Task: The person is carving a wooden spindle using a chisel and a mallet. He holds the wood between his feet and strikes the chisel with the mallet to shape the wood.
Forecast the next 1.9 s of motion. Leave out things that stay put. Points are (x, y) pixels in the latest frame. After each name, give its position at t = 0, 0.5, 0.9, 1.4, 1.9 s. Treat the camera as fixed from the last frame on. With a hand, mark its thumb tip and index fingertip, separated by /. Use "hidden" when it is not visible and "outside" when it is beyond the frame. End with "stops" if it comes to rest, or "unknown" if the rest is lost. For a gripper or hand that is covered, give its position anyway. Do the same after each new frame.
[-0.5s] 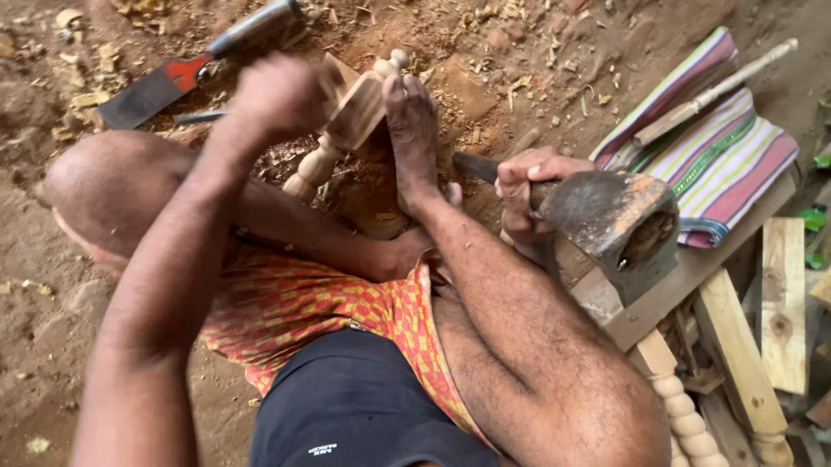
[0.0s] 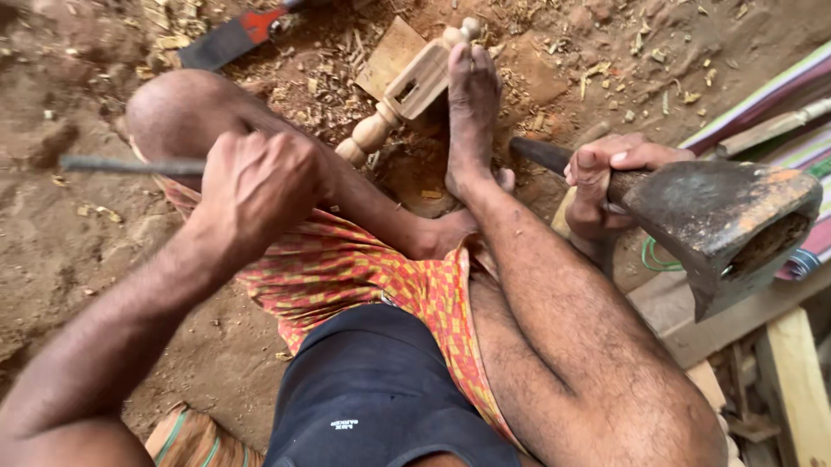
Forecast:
thin metal chisel: (175, 167) (200, 162) (210, 90) (260, 167) (314, 21)
axe-head hammer with dark handle: (688, 214) (683, 190) (689, 210) (668, 187) (680, 115)
left hand: (318, 175)/(291, 180) (305, 176)/(291, 181) (355, 136)/(362, 113) (348, 190)/(341, 197) (407, 91)/(393, 67)
right hand: (458, 64)/(471, 45) (460, 67)/(478, 44) (460, 69)/(474, 40) (460, 56)/(461, 34) (503, 64)/(518, 44)

